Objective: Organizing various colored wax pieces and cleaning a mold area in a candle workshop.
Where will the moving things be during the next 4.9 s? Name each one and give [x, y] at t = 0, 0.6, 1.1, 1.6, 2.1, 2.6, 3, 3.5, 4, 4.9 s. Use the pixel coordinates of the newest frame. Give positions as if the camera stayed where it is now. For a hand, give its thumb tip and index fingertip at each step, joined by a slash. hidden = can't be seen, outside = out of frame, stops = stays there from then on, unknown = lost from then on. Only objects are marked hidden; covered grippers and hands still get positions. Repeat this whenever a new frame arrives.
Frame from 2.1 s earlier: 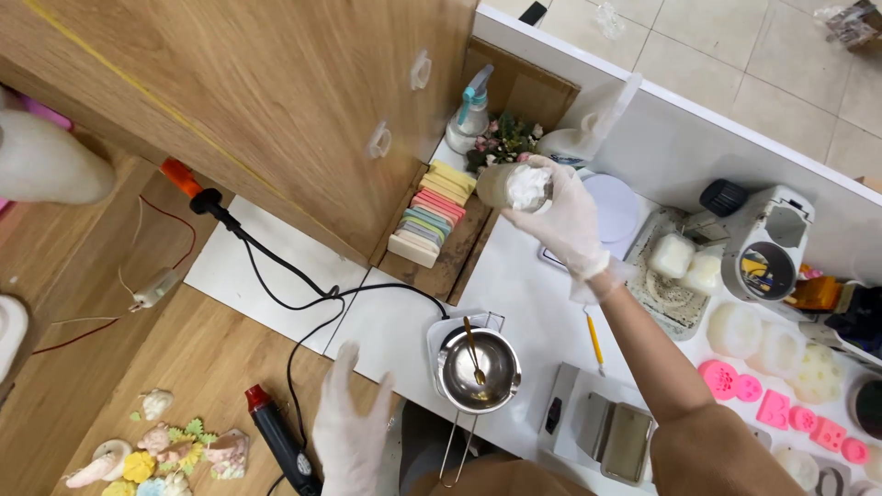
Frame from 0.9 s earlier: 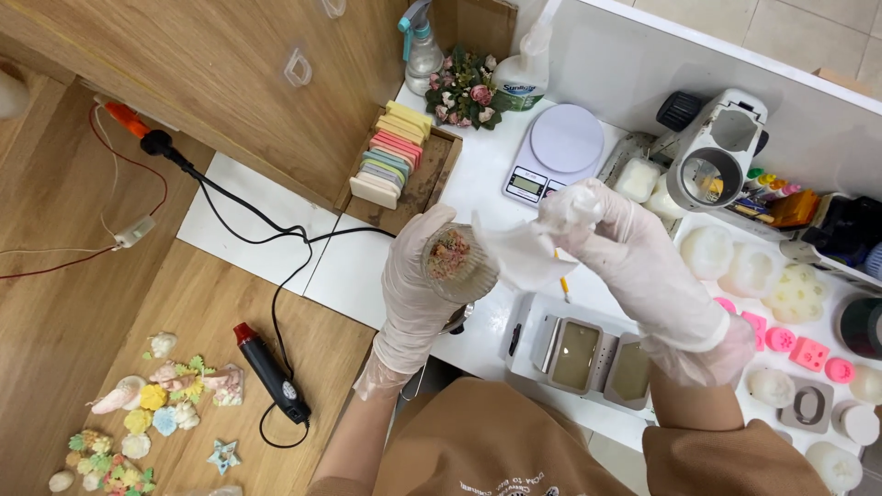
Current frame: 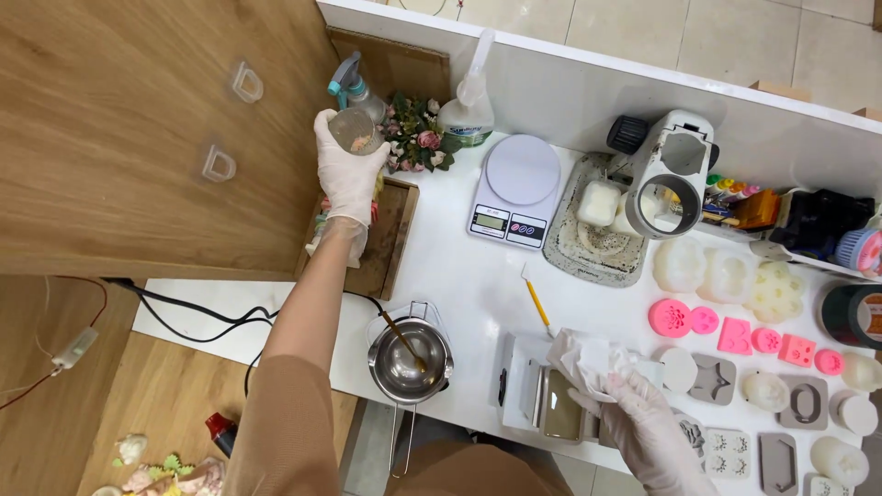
clear plastic cup: [354, 132] [371, 136] [372, 140] [373, 145] [355, 165] stops
crumpled white tissue: [590, 364] [574, 360] [561, 353] [562, 312] [545, 351] [558, 377] [471, 430] [383, 455] [383, 399] [360, 155]
left hand: [389, 146]/[337, 111] [368, 155]/[365, 110] [350, 137]/[347, 137] [388, 167]/[360, 146] [519, 357]/[527, 306] [449, 420]/[456, 385] [420, 434]/[436, 392] [364, 459]/[394, 417] [364, 431]/[368, 369] [307, 463]/[319, 433]
right hand: [616, 374]/[594, 365] [593, 370]/[579, 361] [578, 364]/[565, 353] [578, 326]/[575, 310] [572, 359]/[562, 351] [608, 395]/[573, 369] [533, 454]/[518, 424] [395, 484]/[395, 459] [389, 434]/[404, 394] [357, 160]/[355, 152]

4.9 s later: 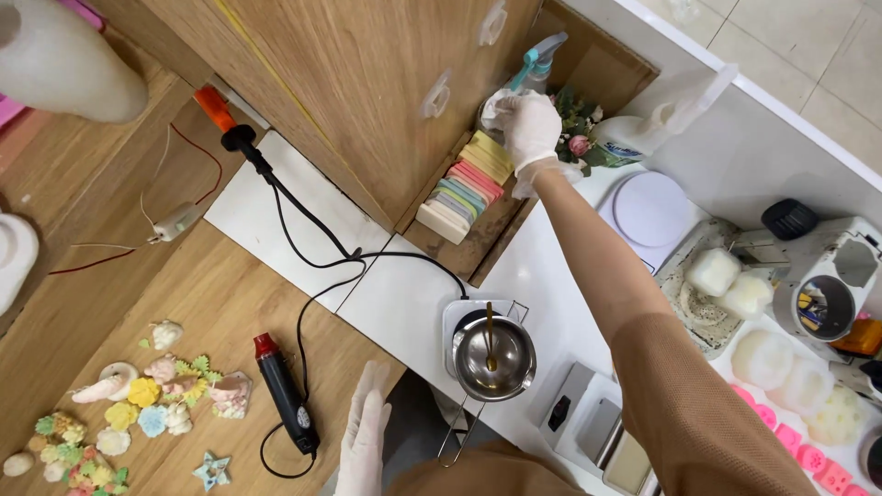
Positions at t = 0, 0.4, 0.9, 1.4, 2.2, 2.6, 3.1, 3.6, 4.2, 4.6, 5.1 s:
crumpled white tissue: [500, 107] [500, 116] [506, 110] [506, 110] [506, 110] [506, 110] [506, 110] [506, 110] [506, 110] [506, 110] [510, 125]
left hand: [373, 388]/[377, 362] [361, 380]/[364, 362] [383, 347]/[397, 336] [414, 251]/[433, 249] [409, 239]/[425, 241] outside outside [625, 426]/[588, 400] [436, 295]/[429, 274] [415, 273]/[422, 266] [435, 267]/[435, 268]
right hand: [499, 112]/[500, 102] [512, 129]/[518, 116] [561, 277]/[569, 266] [578, 383]/[574, 363] [613, 470]/[613, 442] outside/[700, 462] [777, 488]/[759, 457] outside/[823, 470] [686, 352]/[680, 321] [536, 168]/[554, 139] [520, 153]/[510, 106]

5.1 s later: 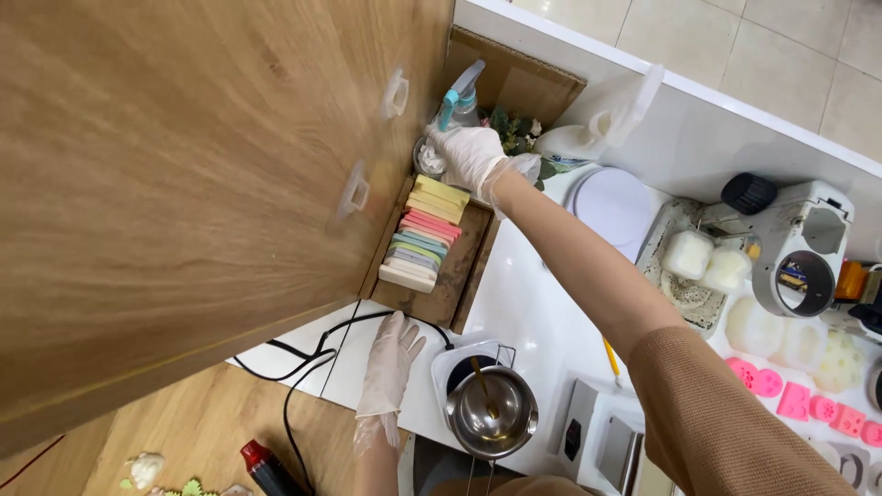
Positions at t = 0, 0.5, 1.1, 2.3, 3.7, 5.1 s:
bunch of pastel multicolored wax tablets: [418, 248] [418, 248] [418, 248] [418, 248] [418, 248] [424, 270]
bunch of cream white wax tablets: [408, 276] [408, 276] [408, 276] [408, 276] [408, 276] [419, 296]
left hand: [396, 317]/[399, 312] [396, 312]/[399, 307] [399, 315]/[394, 312] [410, 298]/[377, 256] [402, 298]/[410, 232] [405, 266]/[414, 250]
right hand: [452, 177]/[428, 131] [451, 169]/[426, 136] [487, 197]/[475, 143] [548, 367]/[546, 301] [437, 298]/[469, 236] [460, 258]/[474, 198]

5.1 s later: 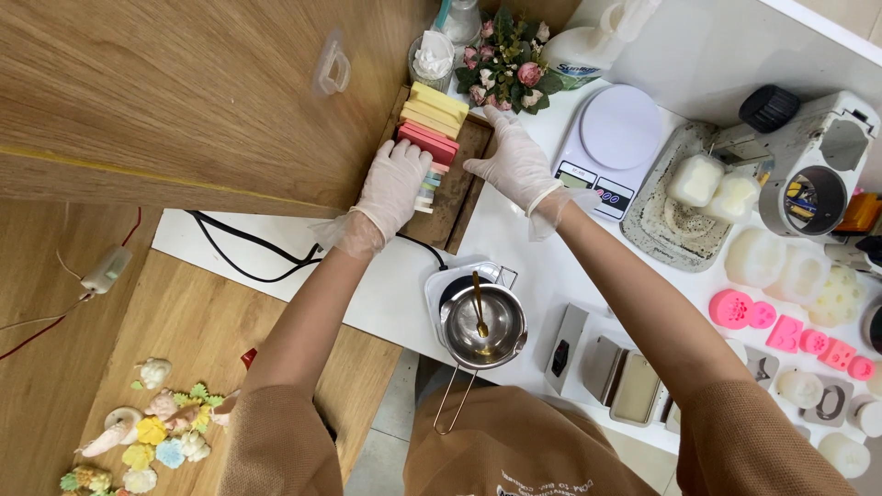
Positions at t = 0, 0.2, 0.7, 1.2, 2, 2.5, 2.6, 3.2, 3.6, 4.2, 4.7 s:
bunch of yellow and coral wax tablets: [433, 118] [433, 118] [413, 124] [427, 143] [418, 129] [419, 129] [418, 127] [418, 127] [414, 126] [419, 116] [413, 127]
bunch of pastel multicolored wax tablets: [430, 179] [429, 187] [428, 206] [431, 200] [430, 200] [430, 202] [429, 201] [429, 200] [430, 206] [431, 210] [428, 193]
bunch of cream white wax tablets: [423, 205] [425, 212] [429, 232] [429, 227] [431, 225] [432, 225] [431, 225] [430, 225] [431, 228] [435, 228] [433, 217]
left hand: [410, 180]/[420, 162] [411, 187]/[414, 174] [414, 214]/[411, 183] [411, 215]/[412, 180] [418, 225]/[414, 182] [417, 233]/[415, 176] [418, 231]/[412, 174] [421, 224]/[414, 182] stops
right hand: [467, 169]/[486, 104] [444, 161]/[464, 80] [426, 161]/[426, 89] [446, 142]/[417, 118] [448, 168]/[456, 124] [418, 173]/[457, 102] [411, 172]/[462, 93] [418, 171]/[434, 75] [408, 172]/[407, 80] [392, 153]/[405, 97] [460, 138]/[495, 118]

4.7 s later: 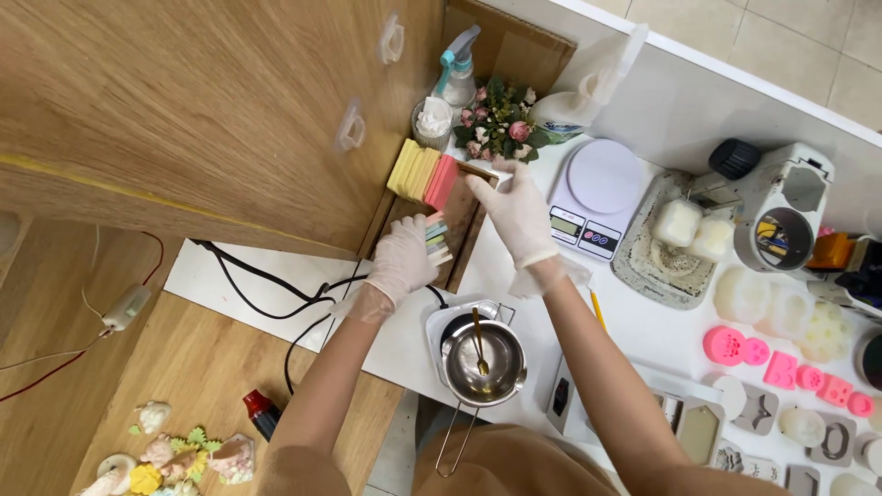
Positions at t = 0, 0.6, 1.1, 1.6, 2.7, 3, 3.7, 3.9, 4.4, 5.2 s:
bunch of pastel multicolored wax tablets: [434, 234] [455, 208] [448, 218] [450, 210] [461, 196] stops
bunch of cream white wax tablets: [440, 256] [473, 228] [473, 234] [475, 240] [481, 228] [431, 252] [390, 234] [375, 234] [386, 225] [403, 218]
left hand: [430, 264]/[417, 226] [470, 236]/[431, 198] [464, 256]/[419, 233] [460, 235]/[426, 221] [431, 208]/[442, 223] [381, 247]/[388, 245] [375, 265]/[391, 258] [368, 262]/[378, 255] [398, 252]/[363, 226] [421, 235]/[369, 212]
right hand: [467, 184]/[495, 168] [466, 233]/[479, 237] [459, 228]/[471, 237] [480, 226]/[477, 236] [485, 215]/[492, 222] [432, 236]/[436, 240] [375, 219]/[395, 236] [386, 215]/[388, 235] [480, 205]/[468, 165] [464, 186]/[448, 183]

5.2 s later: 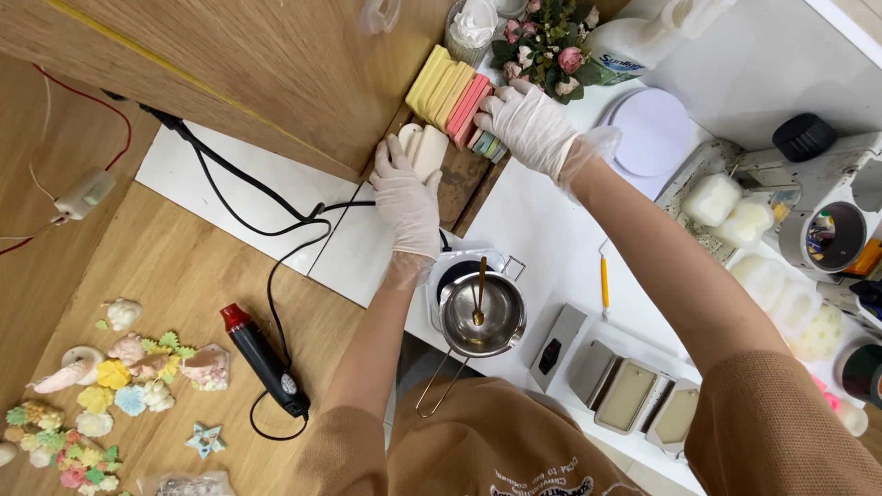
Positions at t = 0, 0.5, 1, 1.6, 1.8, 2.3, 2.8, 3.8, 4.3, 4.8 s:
bunch of pastel multicolored wax tablets: [489, 135] [489, 137] [489, 136] [490, 133] [492, 133] [422, 167] [404, 159] [410, 159] [416, 156] [424, 156]
bunch of cream white wax tablets: [423, 150] [428, 155] [432, 160] [428, 174] [414, 200] [398, 234] [425, 195] [426, 180] [431, 175] [440, 170]
left hand: [439, 173]/[385, 136] [444, 183]/[390, 142] [442, 181]/[415, 156] [434, 191]/[414, 178] [418, 216]/[401, 204] [402, 250]/[388, 238] [430, 211]/[415, 198] [434, 202]/[365, 161] [436, 195]/[384, 141] [440, 195]/[385, 132]
right hand: [500, 125]/[482, 118] [503, 127]/[475, 112] [505, 129]/[473, 114] [492, 120]/[479, 114] [499, 123]/[481, 117] [431, 163]/[400, 151] [423, 147]/[378, 125] [445, 183]/[449, 138] [444, 173]/[463, 150] [445, 181]/[458, 148]

